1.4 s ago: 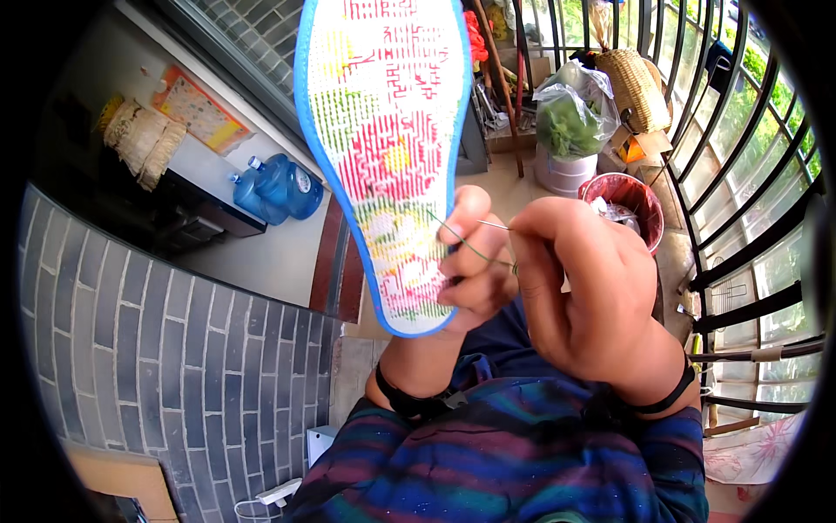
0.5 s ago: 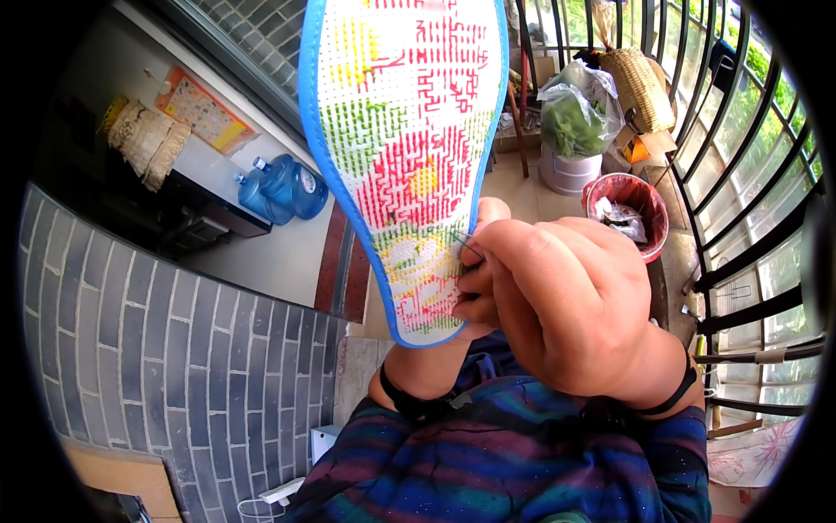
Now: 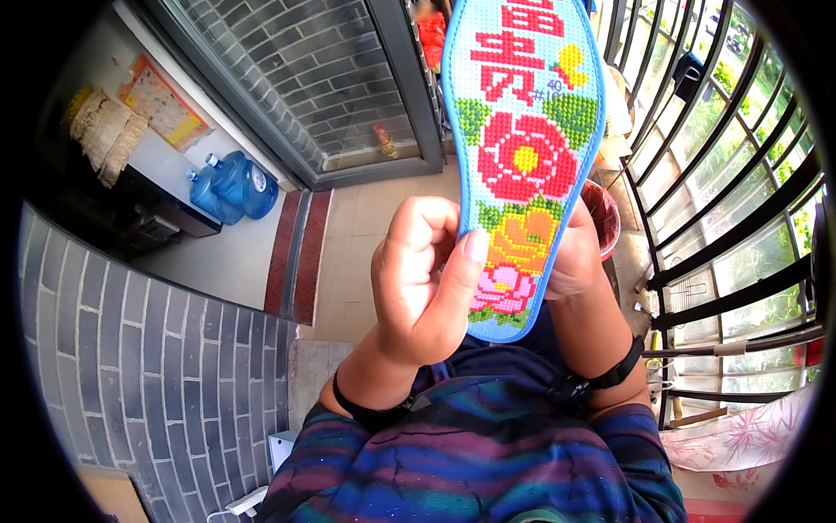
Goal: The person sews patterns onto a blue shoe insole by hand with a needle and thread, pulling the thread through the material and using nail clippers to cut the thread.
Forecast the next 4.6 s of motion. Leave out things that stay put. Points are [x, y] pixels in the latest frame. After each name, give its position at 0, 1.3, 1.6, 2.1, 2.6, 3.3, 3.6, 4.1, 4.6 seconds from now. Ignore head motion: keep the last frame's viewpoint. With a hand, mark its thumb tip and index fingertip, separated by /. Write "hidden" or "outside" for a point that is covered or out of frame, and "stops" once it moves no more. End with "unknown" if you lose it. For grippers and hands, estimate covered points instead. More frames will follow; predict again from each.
blue embroidered shoe insole: [525, 150] [459, 145] [444, 136] [264, 192] [442, 120] [441, 128] [446, 138] [489, 134] [495, 134]
sewing needle with green thread: hidden [475, 176] [495, 177] [532, 180] [570, 184] [522, 176] [509, 173] [487, 188] [495, 189]
left hand: [474, 235]/[466, 231] [432, 195]/[433, 197] [426, 182]/[420, 184] [262, 212]/[258, 213] [405, 188]/[408, 175] [409, 190]/[417, 173] [416, 189]/[425, 173] [465, 195]/[459, 182] [465, 199]/[459, 185]
right hand: [522, 221]/[502, 200] [476, 213]/[483, 180] [466, 230]/[485, 217] [733, 169]/[724, 162] [582, 191]/[579, 182] [537, 199]/[549, 186] [518, 192]/[527, 167] [496, 210]/[503, 190] [510, 209]/[513, 187]

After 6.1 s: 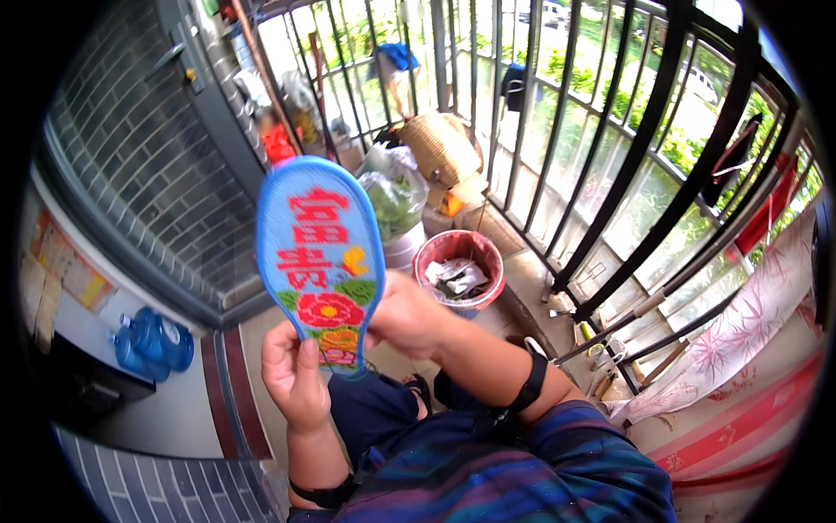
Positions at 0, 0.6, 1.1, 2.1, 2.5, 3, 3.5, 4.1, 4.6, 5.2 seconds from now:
blue embroidered shoe insole: [327, 298] [204, 305] [158, 362] [250, 312] [254, 315] [327, 284] [335, 282] [304, 275] [190, 321] [355, 373]
sewing needle with green thread: hidden [408, 249] [374, 278] [283, 360] [291, 360] hidden hidden [307, 336] [496, 203] [393, 294]
left hand: [304, 342]/[299, 324] [231, 350]/[244, 351] [181, 370]/[192, 379] [261, 353]/[304, 374] [256, 359]/[301, 371] [334, 359]/[340, 353] [338, 353]/[339, 352] [314, 333]/[315, 336] [207, 352]/[206, 355] [307, 373]/[307, 374]
right hand: [337, 313]/[337, 319] [433, 213]/[437, 227] [509, 214]/[510, 224] [315, 390]/[301, 366] [318, 382]/[303, 362] [353, 331]/[326, 323] [345, 335]/[327, 320] [330, 343]/[313, 329] [517, 182]/[505, 185] [425, 280]/[400, 277]

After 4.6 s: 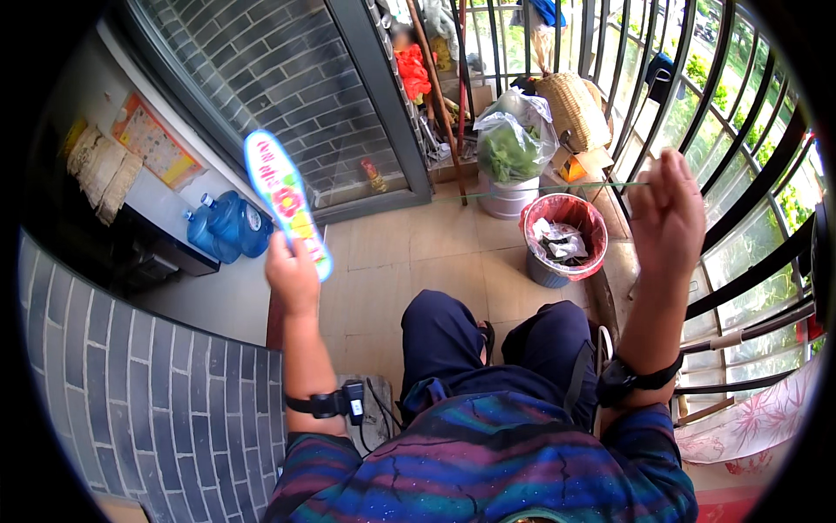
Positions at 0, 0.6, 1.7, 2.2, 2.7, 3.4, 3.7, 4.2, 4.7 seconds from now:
blue embroidered shoe insole: [287, 201] [466, 292] [478, 307] [476, 366] [467, 369] [456, 342] [463, 316] [495, 297] [498, 297]
sewing needle with green thread: [652, 170] [533, 222] [474, 248] [473, 243] [470, 251] [431, 219] [437, 192] [470, 180] [477, 173]
left hand: [296, 236]/[294, 240] [411, 279]/[415, 279] [443, 293]/[445, 293] [432, 304]/[435, 300] [452, 289]/[454, 281] [430, 260]/[428, 254] [427, 241]/[429, 229] [456, 220]/[456, 211] [461, 219]/[460, 212]
right hand: [675, 159]/[664, 156] [570, 219]/[548, 207] [483, 281]/[483, 275] [486, 264]/[485, 267] [473, 285]/[479, 282] [453, 251]/[456, 251] [456, 217]/[458, 216] [483, 203]/[484, 204] [485, 208]/[484, 201]

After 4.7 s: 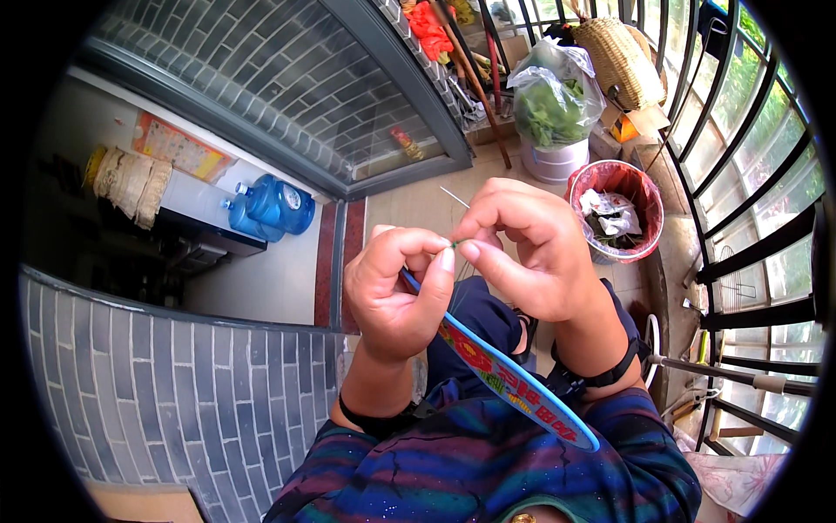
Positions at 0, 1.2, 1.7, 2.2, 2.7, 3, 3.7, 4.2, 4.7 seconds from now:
blue embroidered shoe insole: [483, 361] [469, 349] [471, 349] [483, 345] [480, 341] stops

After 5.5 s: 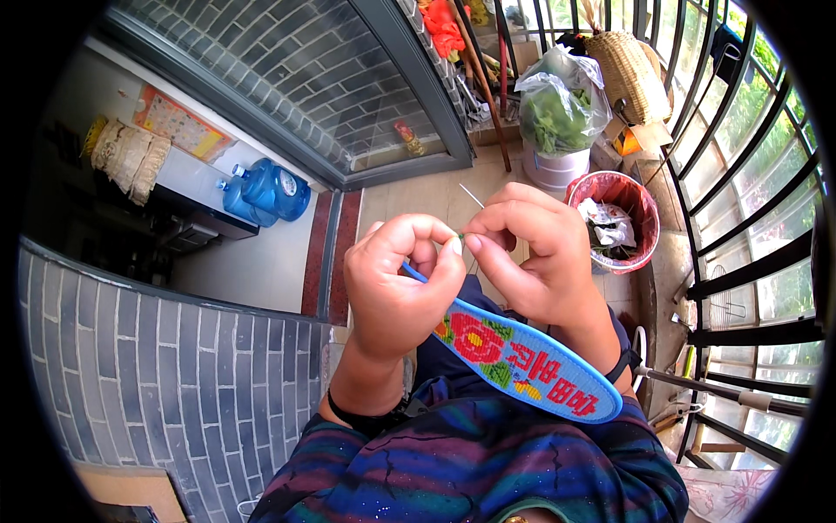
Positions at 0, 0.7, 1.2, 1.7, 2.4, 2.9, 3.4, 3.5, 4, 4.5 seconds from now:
blue embroidered shoe insole: [483, 344] [482, 345] [480, 349] [475, 343] [477, 346] [478, 346] [460, 334] [452, 329] [453, 206] [300, 171]
sewing needle with green thread: [473, 196] [472, 203] [476, 210] [455, 234] [454, 236] [456, 229] [466, 220] [486, 206] [447, 211] [674, 111]
left hand: [450, 246]/[445, 242] [458, 254]/[463, 242] [447, 247]/[442, 238] [432, 240]/[423, 233] [435, 241]/[427, 237] [439, 238]/[432, 233] [406, 218]/[403, 215] [387, 211]/[386, 207] [389, 196]/[400, 189] [314, 222]/[300, 209]
right hand: [478, 241]/[479, 236] [485, 245]/[490, 242] [496, 220]/[480, 194] [471, 251]/[461, 238] [471, 253]/[456, 236] [474, 241]/[469, 237] [488, 227]/[485, 231] [496, 229]/[492, 231] [467, 228]/[462, 224] [712, 144]/[687, 114]

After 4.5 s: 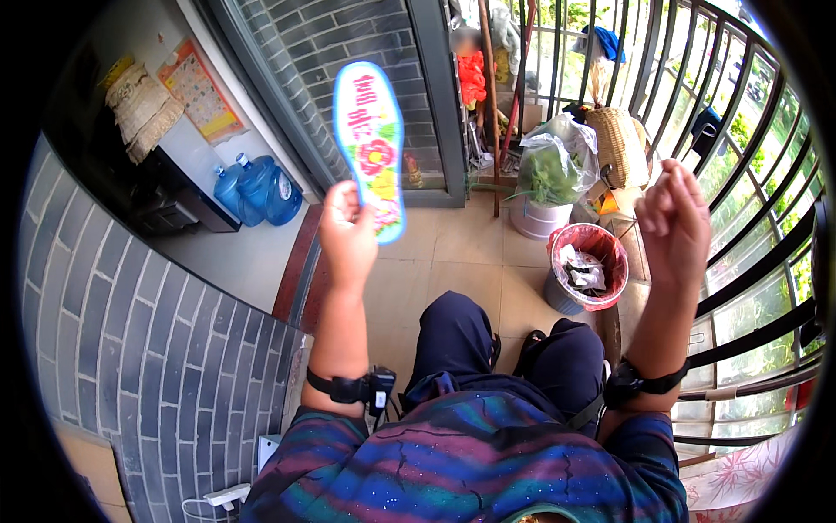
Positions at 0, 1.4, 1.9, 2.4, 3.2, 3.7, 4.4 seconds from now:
blue embroidered shoe insole: [374, 153] [489, 154] [502, 162] [528, 169] [533, 177] [289, 175] [419, 171]
sewing needle with green thread: [658, 158] [499, 224] [504, 226] [506, 212] hidden hidden [458, 237]
left hand: [372, 201]/[362, 186] [485, 242]/[464, 209] [492, 240]/[474, 218] [500, 236]/[489, 223] [491, 234]/[498, 218] [298, 214]/[318, 211] [418, 215]/[453, 254]
right hand: [677, 175]/[665, 160] [514, 252]/[516, 221] [524, 249]/[520, 229] [521, 233]/[530, 232] [587, 167]/[580, 167] [689, 234]/[685, 236] [483, 283]/[496, 237]

